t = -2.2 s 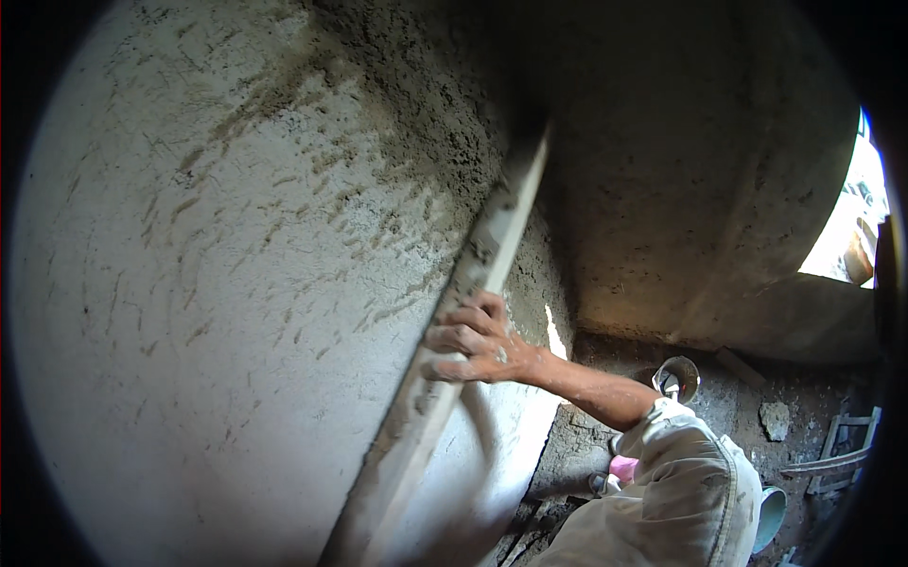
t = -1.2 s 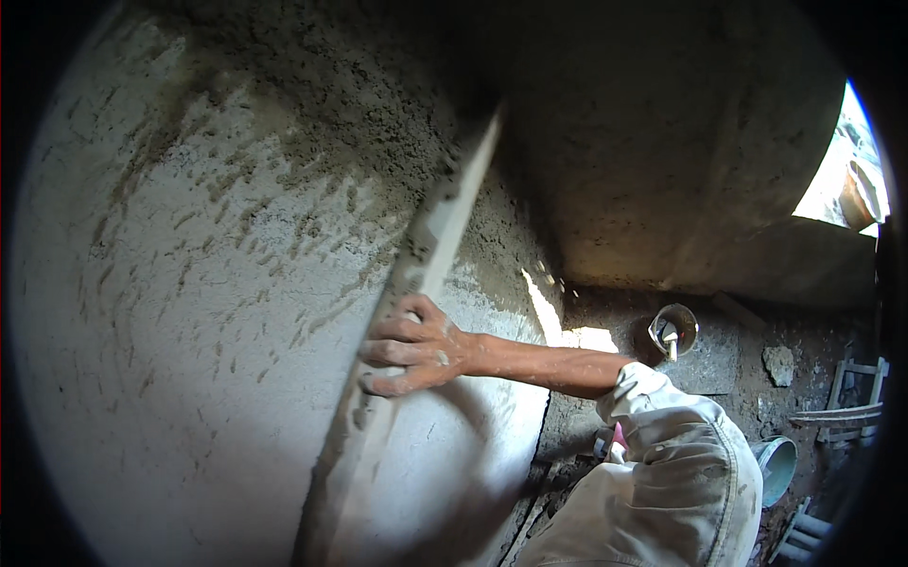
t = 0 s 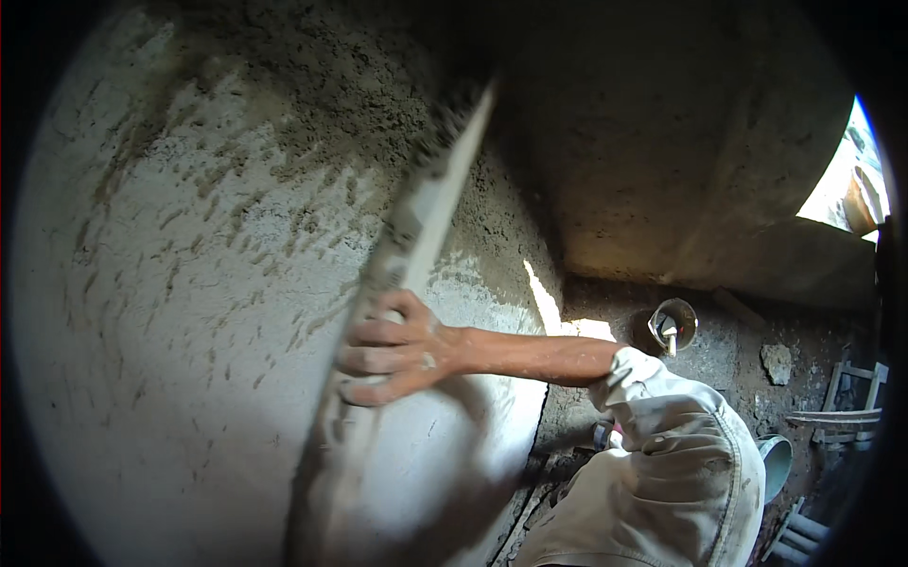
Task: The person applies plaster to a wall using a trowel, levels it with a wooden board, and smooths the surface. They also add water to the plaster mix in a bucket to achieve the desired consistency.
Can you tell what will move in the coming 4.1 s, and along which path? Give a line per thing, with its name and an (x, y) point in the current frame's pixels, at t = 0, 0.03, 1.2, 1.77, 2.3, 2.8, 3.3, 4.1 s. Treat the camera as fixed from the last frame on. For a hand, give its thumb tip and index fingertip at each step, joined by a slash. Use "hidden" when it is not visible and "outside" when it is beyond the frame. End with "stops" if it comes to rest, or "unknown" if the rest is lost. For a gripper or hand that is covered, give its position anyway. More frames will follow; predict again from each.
long straight screed board: (369, 371) (350, 362) (341, 375) (254, 334) (205, 274) (238, 296) (274, 318) (419, 363)
right hand: (360, 380)/(349, 393) (336, 376)/(324, 390) (325, 400)/(316, 409) (243, 341)/(224, 359) (180, 320)/(166, 340) (455, 378)/(444, 383) (259, 336)/(240, 360) (407, 361)/(395, 371)

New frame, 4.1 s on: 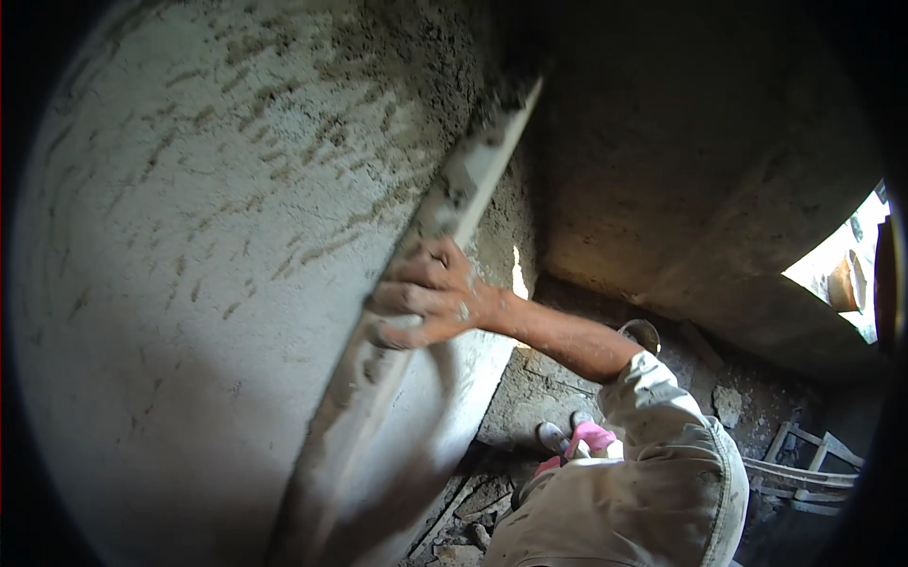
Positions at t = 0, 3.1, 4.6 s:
long straight screed board: (393, 326) (484, 349) (467, 362)
right hand: (388, 320)/(376, 328) (482, 350)/(478, 357) (483, 359)/(480, 364)

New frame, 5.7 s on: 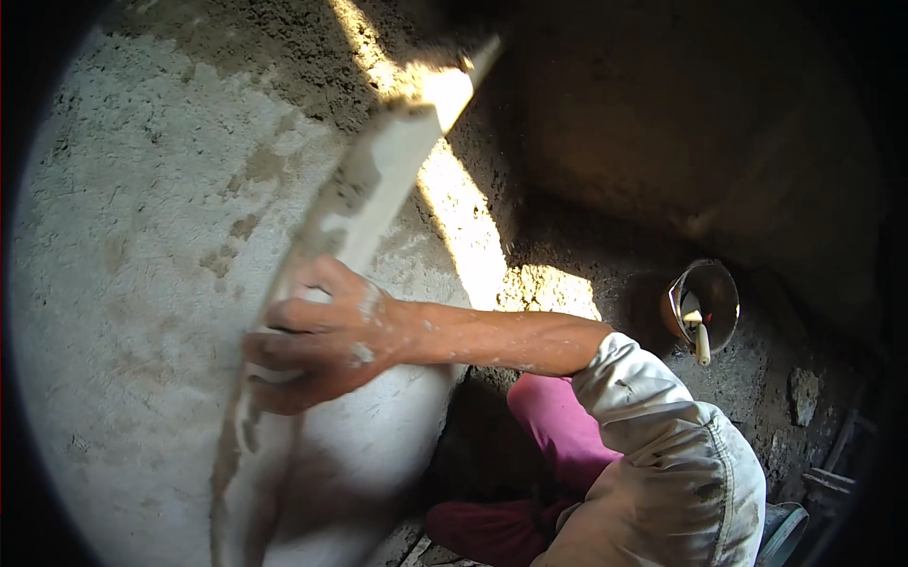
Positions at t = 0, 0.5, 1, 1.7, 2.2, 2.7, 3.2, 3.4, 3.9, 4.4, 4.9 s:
long straight screed board: (291, 340) (423, 375) (443, 392) (346, 390) hidden hidden hidden hidden hidden hidden (848, 336)
right hand: (284, 370)/(265, 392) (431, 367)/(413, 376) (464, 376)/(447, 372) outside/(336, 498) (721, 467)/(742, 385) unknown

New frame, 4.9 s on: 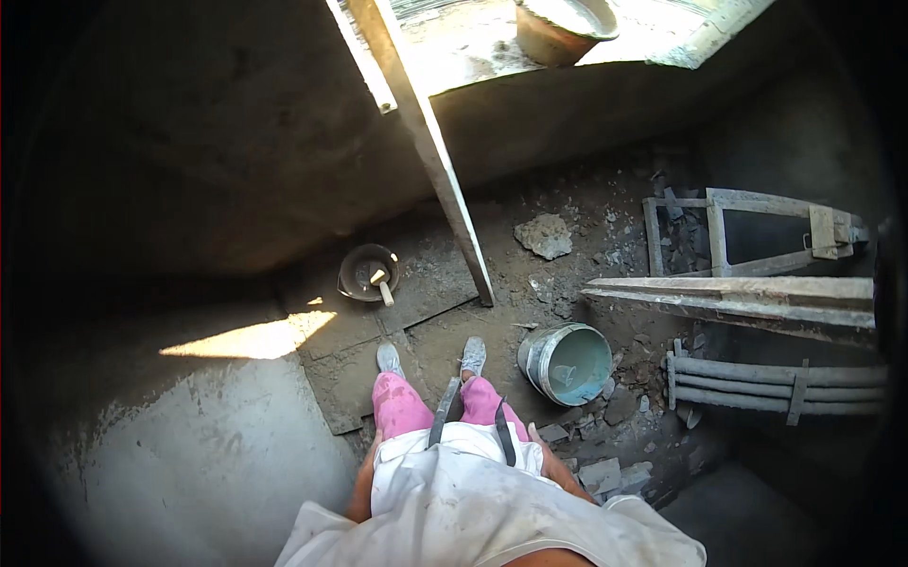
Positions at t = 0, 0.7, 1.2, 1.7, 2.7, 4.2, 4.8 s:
wooden plastering float: (452, 211) (452, 211) (472, 200) (471, 218) (454, 230) hidden hidden
left hand: (387, 426)/(376, 433) (391, 412)/(375, 402) (402, 338)/(400, 335) (404, 334)/(401, 327) (382, 421)/(389, 427) unknown

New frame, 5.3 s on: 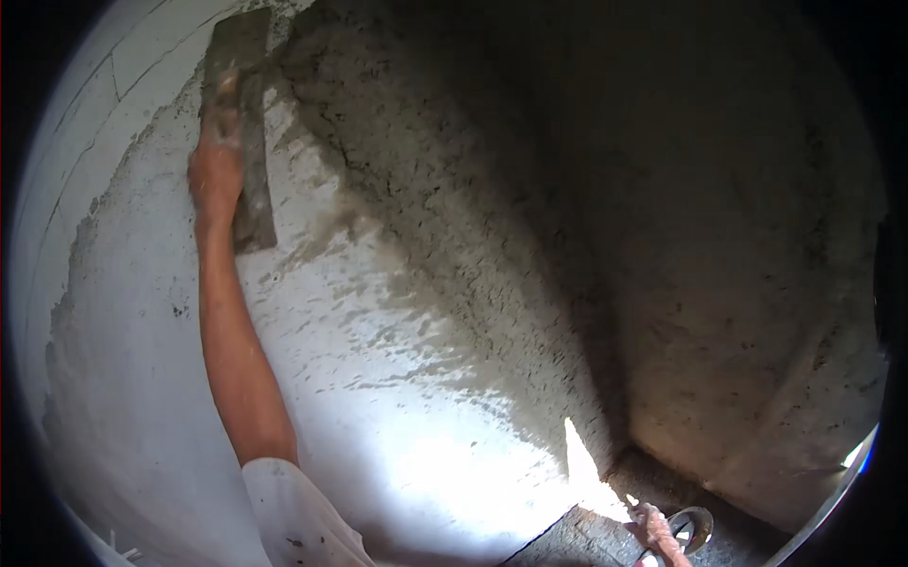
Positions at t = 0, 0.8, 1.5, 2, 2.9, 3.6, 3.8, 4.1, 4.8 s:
wooden plastering float: (238, 130) (344, 180) (520, 343) (604, 359) (679, 158) (587, 187) (511, 97) (536, 126) (545, 8)
left hand: (235, 121)/(219, 115) (358, 192)/(328, 169) (524, 377)/(527, 341) (601, 422)/(595, 405) (396, 434)/(373, 423) (394, 440)/(384, 434) (401, 440)/(387, 429) (402, 432)/(389, 422) (403, 428)/(391, 420)
right hand: (623, 528)/(634, 513) (643, 495)/(655, 482) (625, 500)/(635, 486) (572, 493)/(610, 447) (671, 195)/(715, 147) (570, 203)/(578, 167) (507, 101)/(507, 59) (535, 147)/(529, 107) outside

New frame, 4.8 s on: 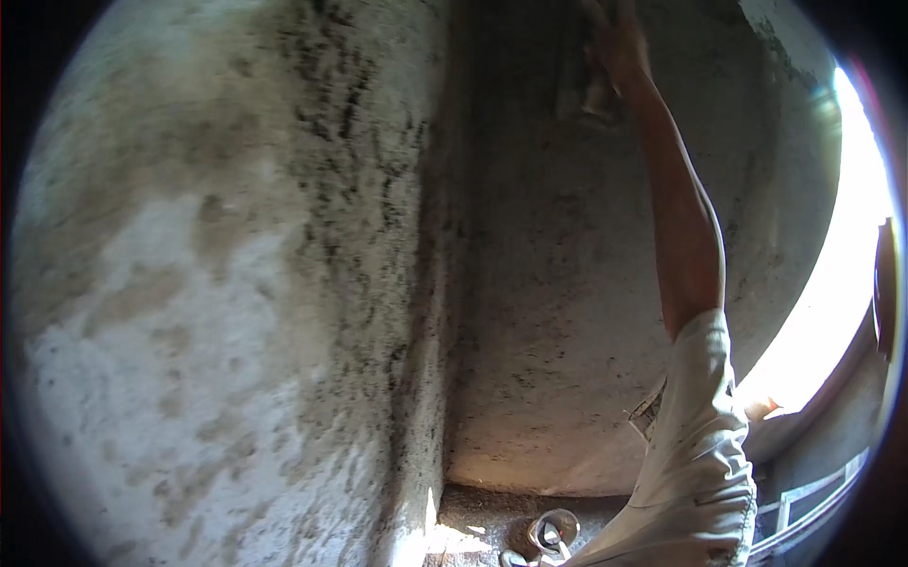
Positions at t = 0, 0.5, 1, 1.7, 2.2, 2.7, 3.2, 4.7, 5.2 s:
wooden plastering float: (593, 43) (580, 153) (442, 135) (446, 206) (473, 110) (467, 375) (427, 184) (358, 404) (424, 469)
right hand: (586, 8)/outside (576, 160)/(606, 127) (475, 193)/(484, 135) (470, 227)/(483, 190) (487, 33)/(501, 19) (453, 378)/(466, 348) (453, 233)/(454, 172) (395, 483)/(401, 428) (433, 471)/(449, 454)

